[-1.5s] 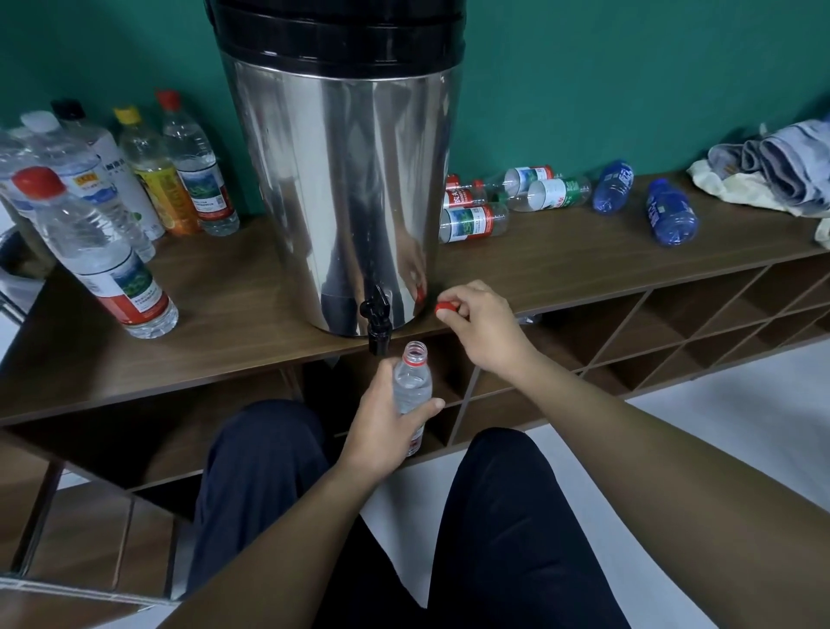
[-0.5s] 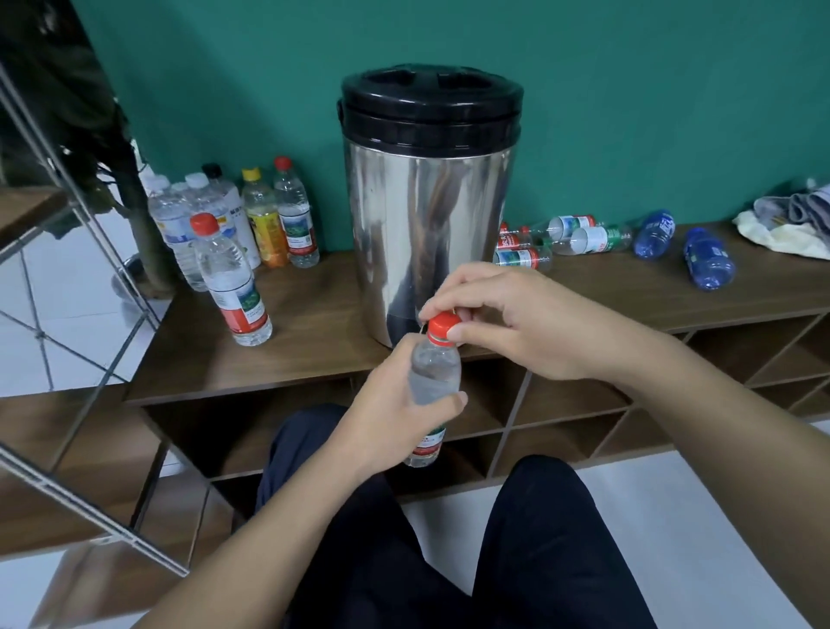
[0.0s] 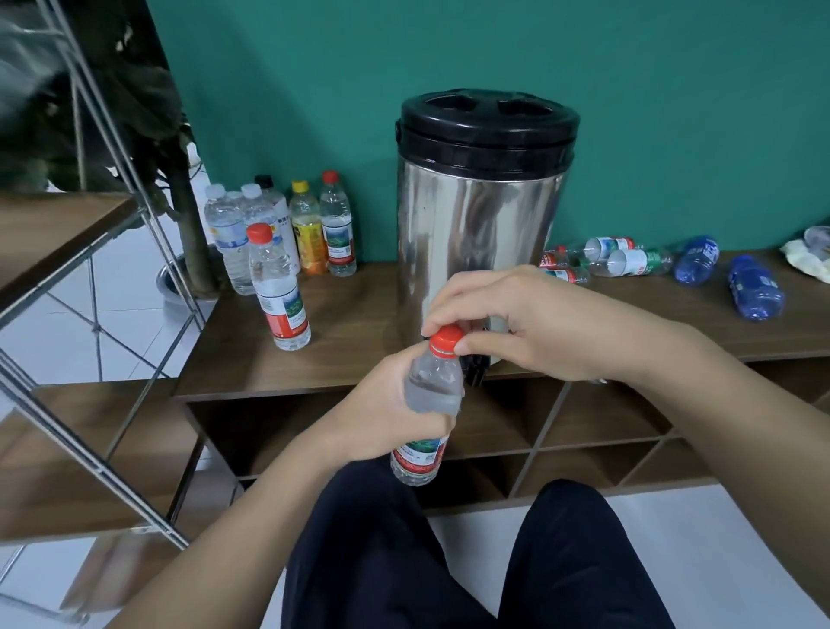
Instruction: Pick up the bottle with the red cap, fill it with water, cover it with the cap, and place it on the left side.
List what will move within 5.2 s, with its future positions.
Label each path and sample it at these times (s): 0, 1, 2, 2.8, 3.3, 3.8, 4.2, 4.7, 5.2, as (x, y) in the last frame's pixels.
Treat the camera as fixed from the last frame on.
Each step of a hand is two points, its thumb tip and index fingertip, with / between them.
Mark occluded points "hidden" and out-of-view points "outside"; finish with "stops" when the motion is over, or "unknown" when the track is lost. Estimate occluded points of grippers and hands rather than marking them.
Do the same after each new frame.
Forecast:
clear bottle with red and green label: (429, 409) (372, 346) (342, 307) (336, 280) (339, 251) (337, 242) stops
red bottle cap: (447, 340) (372, 282) (341, 250) (334, 226) (338, 202) (335, 193) (330, 189) stops
red-capped bottle with red and white label: (279, 291) (279, 291) (279, 291) (294, 274) (301, 246) stops
left hand: (442, 418)/(440, 386) (406, 343)/(383, 303) (358, 320)/(334, 284) (305, 306)/(290, 287) (307, 277)/(290, 276) (302, 275)/(306, 275) (303, 284)/(306, 285) (410, 274)/(414, 276) (610, 277)/(603, 267)
right hand: (458, 345)/(435, 338) (356, 294)/(369, 285) (326, 279)/(348, 276) (324, 305)/(343, 288) (328, 277)/(345, 267) (329, 273)/(338, 272) (326, 276)/(327, 273) (452, 261)/(438, 262) (634, 305)/(629, 299)

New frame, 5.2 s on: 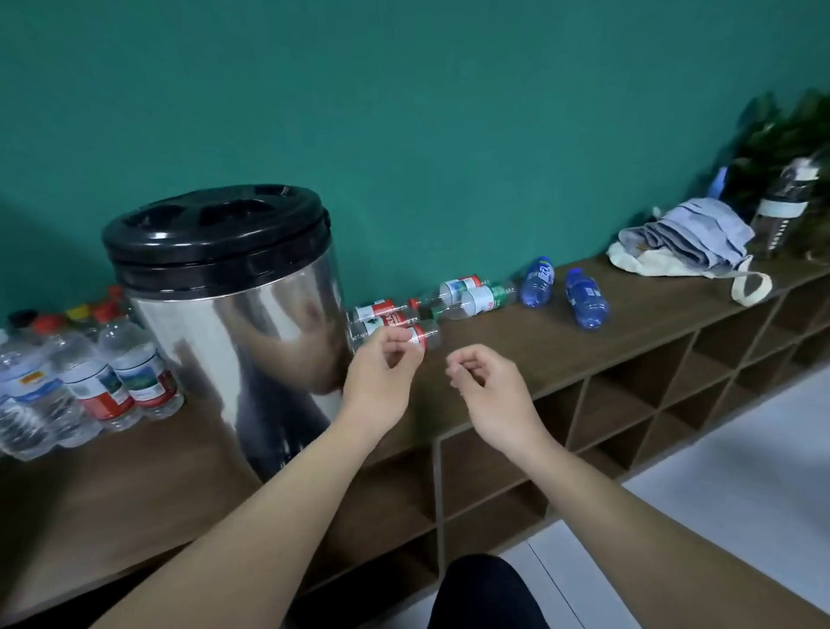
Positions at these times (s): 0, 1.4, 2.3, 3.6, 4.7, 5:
clear bottle with red label: (415, 337) (456, 368) (293, 463) (323, 504) (312, 591) (308, 584)
red bottle cap: hidden (412, 370) (284, 333) (348, 431) (377, 432) hidden
left hand: (421, 344)/(415, 333) (460, 387)/(427, 340) (338, 410)/(304, 360) (368, 523)/(322, 480) (335, 598)/(318, 551) (334, 582)/(313, 540)
right hand: (453, 365)/(447, 361) (496, 356)/(500, 352) (268, 352)/(290, 347) (319, 402)/(365, 435) (380, 433)/(378, 415) (328, 436)/(330, 451)

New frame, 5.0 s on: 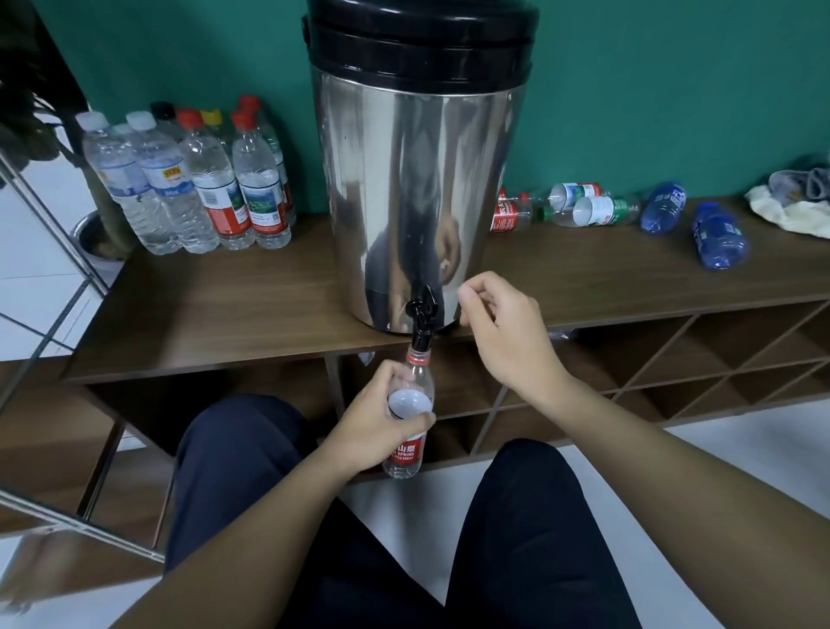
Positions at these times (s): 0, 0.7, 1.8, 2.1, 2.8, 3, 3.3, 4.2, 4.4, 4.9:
clear bottle with red label: (409, 415) (407, 405) stops
black dispenser tap lever: (424, 307) (434, 318) (444, 318) stops
left hand: (433, 419)/(413, 383) (434, 411)/(411, 375) (433, 409)/(413, 365) stops
right hand: (464, 291)/(461, 305) (451, 298)/(430, 313) (438, 304)/(432, 322) stops

